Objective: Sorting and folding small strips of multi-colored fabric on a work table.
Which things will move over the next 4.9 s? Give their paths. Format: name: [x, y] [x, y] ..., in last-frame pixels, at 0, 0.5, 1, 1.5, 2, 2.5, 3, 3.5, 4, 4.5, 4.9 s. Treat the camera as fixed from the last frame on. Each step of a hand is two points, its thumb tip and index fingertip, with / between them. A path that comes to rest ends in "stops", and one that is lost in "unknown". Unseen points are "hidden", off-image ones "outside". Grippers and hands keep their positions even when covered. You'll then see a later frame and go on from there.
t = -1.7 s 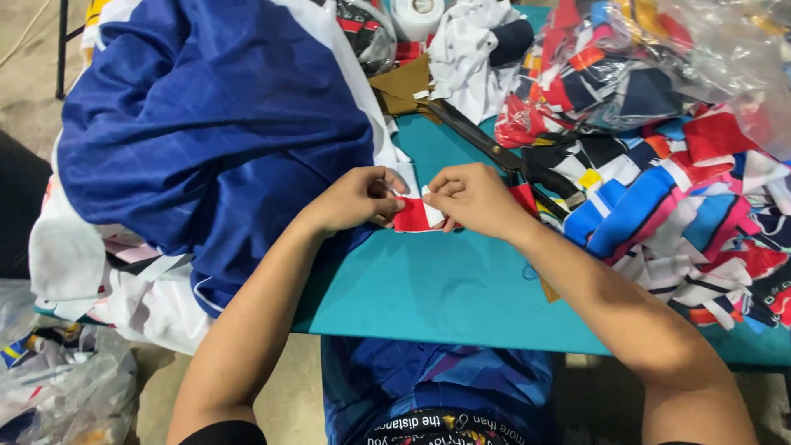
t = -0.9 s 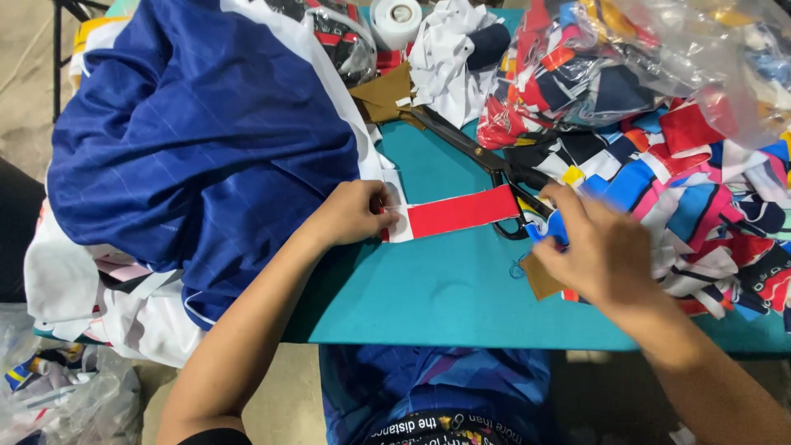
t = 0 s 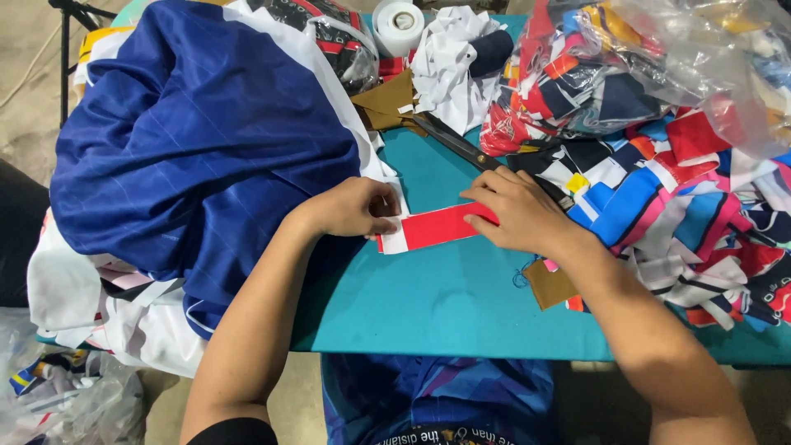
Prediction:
red fabric strip with white end: [438, 227] [437, 228] [440, 220] [451, 198] [479, 208] [442, 227] [443, 227] [441, 236] [444, 239] [444, 226] [444, 217]
left hand: [393, 230]/[394, 218] [401, 228]/[389, 223] [403, 208]/[400, 197] [401, 189]/[408, 166] [425, 232]/[439, 230] [431, 208]/[435, 224] [431, 230]/[435, 228] [431, 233]/[434, 235] [434, 238]/[449, 239] [428, 228]/[441, 223] [432, 218]/[438, 214]
right hand: [469, 218]/[468, 201] [479, 225]/[481, 217] [480, 227]/[485, 219] [498, 205]/[488, 192] [530, 175]/[527, 159] [455, 212]/[452, 176] [487, 217]/[469, 181] [499, 218]/[492, 201] [461, 243]/[435, 209] [454, 223]/[452, 222] [451, 218]/[447, 211]

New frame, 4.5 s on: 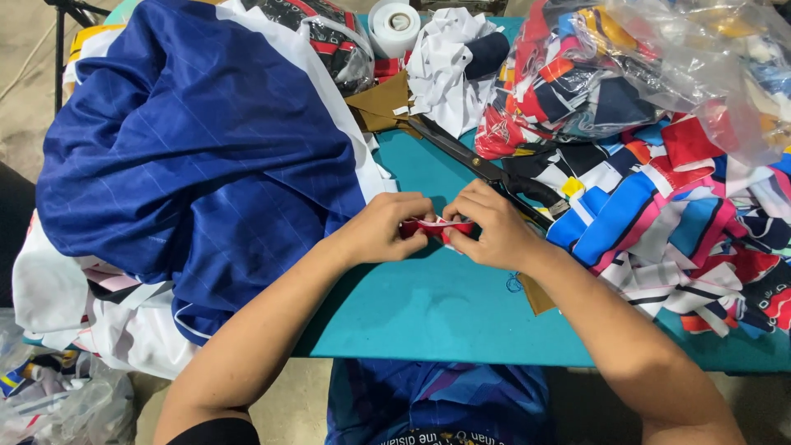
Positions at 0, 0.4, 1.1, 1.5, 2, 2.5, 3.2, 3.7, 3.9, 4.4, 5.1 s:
red fabric strip with white end: [438, 229] [437, 220] [433, 218] [441, 216] [443, 218] [451, 218] [446, 213] [444, 215] [447, 214] [452, 213] [432, 209]
left hand: [421, 230]/[433, 226] [424, 220]/[431, 217] [433, 223]/[441, 201] [432, 218]/[440, 209] [433, 226]/[424, 222] [440, 227]/[434, 204] [426, 217]/[434, 206] [431, 213]/[439, 205] [430, 211]/[438, 206] [435, 214]/[442, 217] [436, 215]/[442, 211]
right hand: [448, 226]/[446, 225] [444, 220]/[440, 213] [443, 223]/[443, 206] [455, 218]/[447, 208] [458, 213]/[446, 215] [461, 203]/[459, 199] [454, 204]/[448, 199] [453, 205]/[447, 202] [455, 208]/[450, 201] [460, 196]/[458, 194] [445, 217]/[439, 212]

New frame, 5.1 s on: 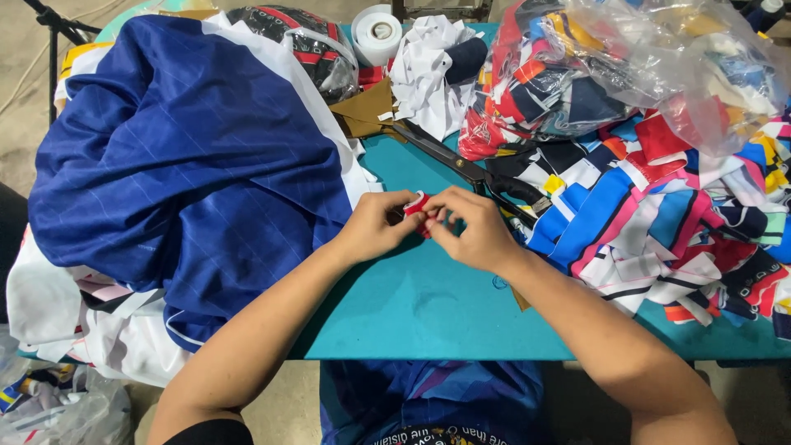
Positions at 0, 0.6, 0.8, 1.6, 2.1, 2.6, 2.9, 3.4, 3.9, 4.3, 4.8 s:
left hand: [422, 216]/[428, 211] [427, 225]/[432, 218] [424, 227]/[427, 206] [428, 227]/[430, 207] [423, 217]/[433, 203] [416, 211]/[424, 198] [418, 212]/[420, 199] [427, 221]/[428, 198] [415, 209]/[415, 198] stops
right hand: [431, 217]/[424, 212] [441, 218]/[435, 214] [442, 215]/[442, 221] [438, 221]/[433, 222] [438, 214]/[433, 211] [429, 217]/[428, 215] [430, 215]/[428, 211] [434, 206]/[430, 203] [433, 209]/[426, 199] [432, 216]/[429, 212] [431, 219]/[429, 212]

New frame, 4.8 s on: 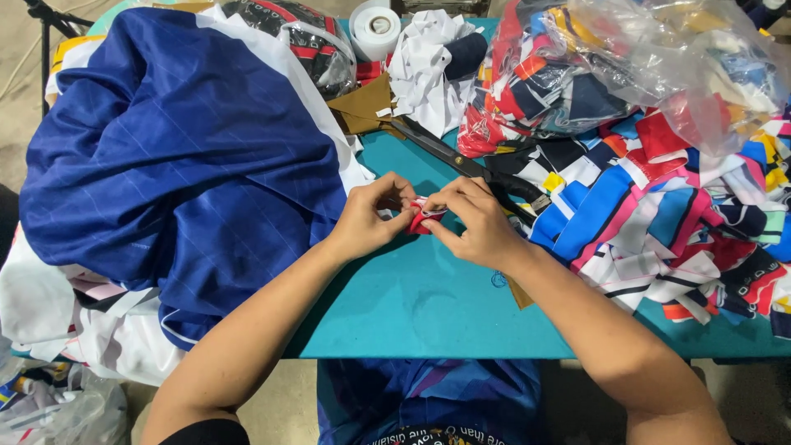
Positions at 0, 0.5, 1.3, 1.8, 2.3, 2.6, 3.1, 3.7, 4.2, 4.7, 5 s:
red fabric strip with white end: [424, 216] [426, 215] [419, 206] [467, 167] [685, 136] [713, 53] [661, 7] [632, 24] stops
left hand: [416, 211]/[415, 200] [428, 222]/[422, 211] [406, 204]/[409, 192] [461, 171]/[463, 170] [455, 182]/[446, 185] [458, 185]/[450, 187] [459, 188]/[451, 189] [457, 187]/[454, 186] [458, 191]/[455, 189] [562, 197]/[575, 183] [594, 182]/[615, 160]
right hand: [428, 216]/[427, 209] [429, 217]/[437, 216] [430, 211]/[431, 200] [473, 167]/[476, 160] [689, 149]/[703, 127] [709, 71]/[703, 49] [664, 18]/outside [741, 25]/[736, 65] [774, 160]/[771, 167] [631, 280]/[630, 255] [690, 276]/[691, 273]

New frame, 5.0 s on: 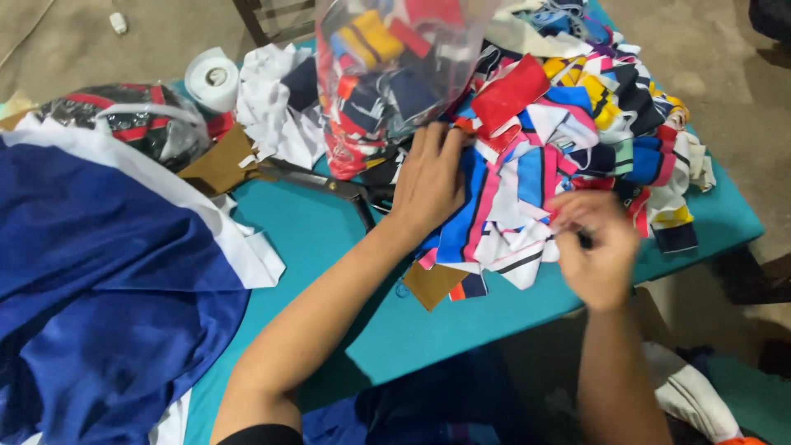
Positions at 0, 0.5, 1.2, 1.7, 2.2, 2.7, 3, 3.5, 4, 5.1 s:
blue, pink and white fabric strip: [467, 216] [462, 237] [473, 218] [338, 191] [308, 253] [282, 249] [296, 212] [207, 181] [278, 193] [300, 204]
left hand: [457, 164]/[464, 140] [518, 167]/[517, 162] [534, 122]/[537, 116] [192, 152]/[207, 155] [278, 212]/[277, 209] [273, 210]/[271, 188] [268, 214]/[268, 169] [100, 134]/[68, 96] [210, 195]/[217, 170] [289, 221]/[287, 220]
right hand: [562, 224]/[556, 224] [518, 218]/[519, 193] [511, 223]/[509, 217] [496, 220]/[496, 199] [403, 288]/[395, 267] [295, 236]/[302, 226] [307, 221]/[297, 209] [296, 198]/[293, 172] [303, 188]/[279, 130] [305, 189]/[276, 156]

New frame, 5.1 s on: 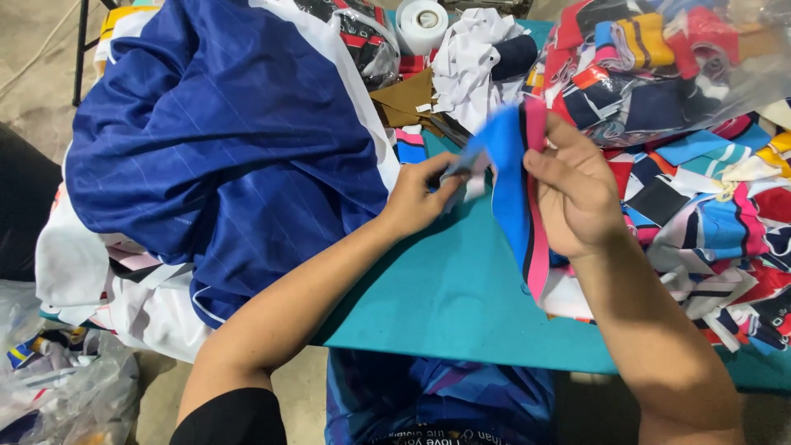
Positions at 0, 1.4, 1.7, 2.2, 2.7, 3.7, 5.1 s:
blue, pink and white fabric strip: [509, 167] [473, 191] [468, 203] [457, 174] [442, 169] [491, 212] [493, 175]
left hand: [463, 177]/[466, 175] [449, 156]/[455, 161] [466, 171]/[459, 170] [444, 166]/[451, 152] [406, 133]/[405, 109] [478, 223]/[495, 184] [457, 164]/[437, 192]
right hand: [531, 156]/[518, 114] [468, 185]/[471, 155] [461, 196]/[472, 175] [445, 183]/[454, 191] [447, 220]/[439, 213] [490, 213]/[486, 214] [495, 187]/[493, 179]

